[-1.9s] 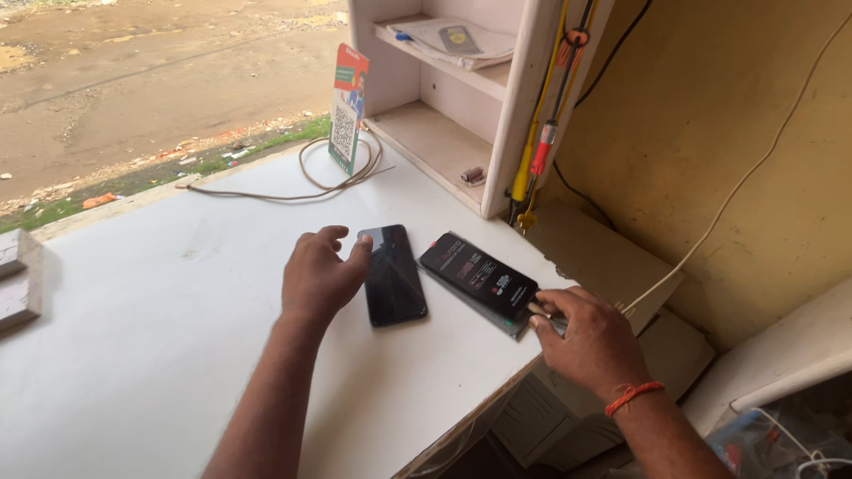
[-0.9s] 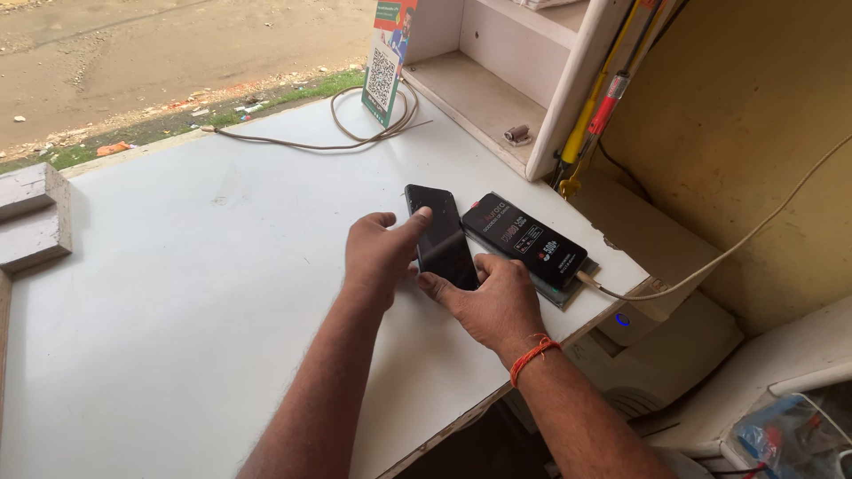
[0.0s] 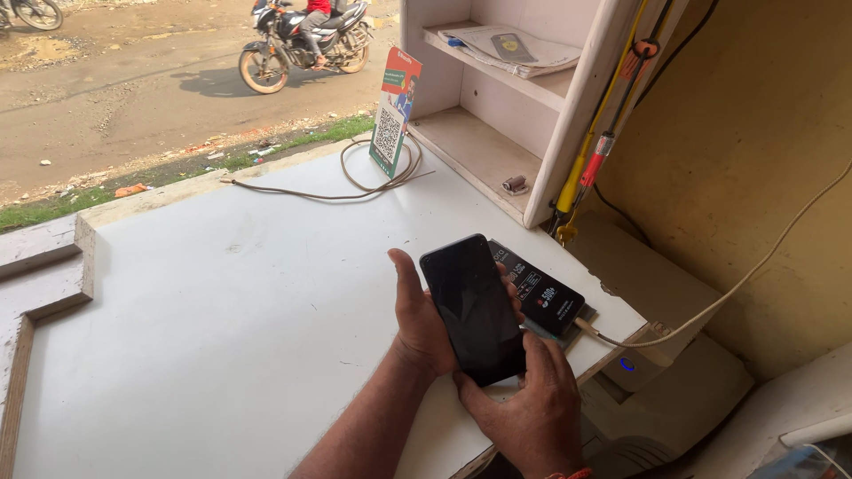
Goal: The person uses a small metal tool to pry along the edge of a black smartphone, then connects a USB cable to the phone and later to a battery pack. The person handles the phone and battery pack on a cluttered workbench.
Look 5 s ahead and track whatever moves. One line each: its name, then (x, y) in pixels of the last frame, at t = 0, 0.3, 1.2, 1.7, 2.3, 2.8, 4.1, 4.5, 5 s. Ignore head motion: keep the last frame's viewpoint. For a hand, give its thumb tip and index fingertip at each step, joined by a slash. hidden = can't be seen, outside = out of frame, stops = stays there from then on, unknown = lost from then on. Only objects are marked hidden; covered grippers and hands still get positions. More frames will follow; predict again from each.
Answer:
black smartphone with dark screen: (475, 310) (480, 314) (475, 314) (474, 314) (474, 315) (473, 314) outside outside outside
left hand: (386, 250)/(497, 265) (391, 251)/(504, 273) (391, 250)/(502, 281) (390, 252)/(502, 281) (389, 250)/(500, 279) (391, 249)/(500, 283) outside outside outside
right hand: (462, 378)/(516, 332) (458, 381)/(519, 335) (459, 388)/(521, 333) (457, 390)/(520, 335) (454, 390)/(522, 332) (454, 388)/(517, 337) outside outside outside

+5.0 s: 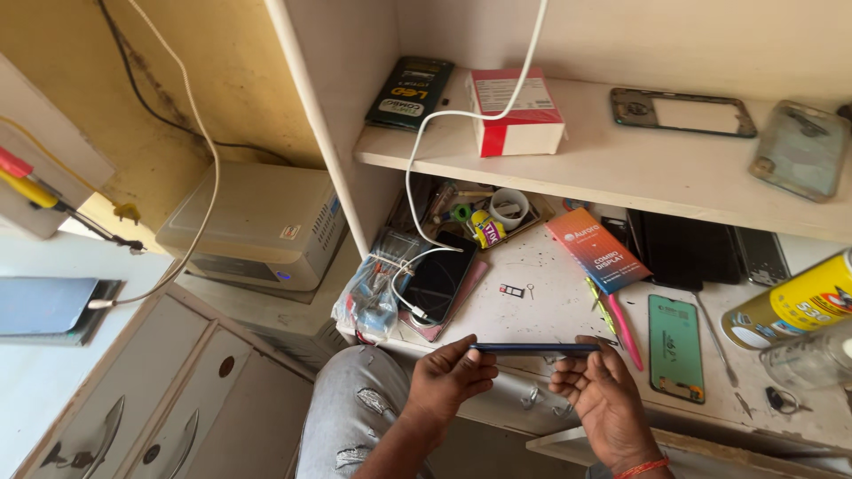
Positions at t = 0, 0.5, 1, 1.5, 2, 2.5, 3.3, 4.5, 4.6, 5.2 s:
black smartphone with dark screen: (534, 350) (532, 354) (527, 344) (532, 343) (525, 336) (520, 332) (521, 324) (525, 322) stops
left hand: (475, 350)/(479, 340) (481, 364)/(478, 342) (473, 349)/(469, 331) (477, 349)/(473, 331) (476, 341)/(469, 320) (473, 343)/(464, 321) (487, 330)/(470, 306) (498, 332)/(474, 307) (500, 331)/(475, 307) (511, 333)/(476, 304)
right hand: (594, 356)/(577, 342) (569, 359)/(568, 346) (554, 365)/(559, 335) (561, 365)/(561, 332) (554, 360)/(553, 328) (552, 361)/(550, 329) (558, 355)/(555, 326) (565, 356)/(561, 327) stops

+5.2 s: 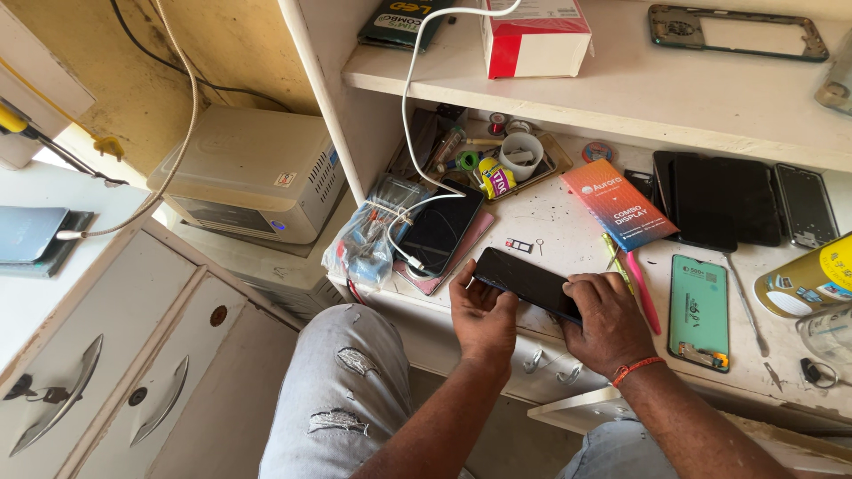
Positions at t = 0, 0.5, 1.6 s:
black smartphone with dark screen: (530, 285) (530, 283) (546, 275)
left hand: (511, 295)/(475, 265) (535, 305)/(474, 260) (530, 286)/(470, 257)

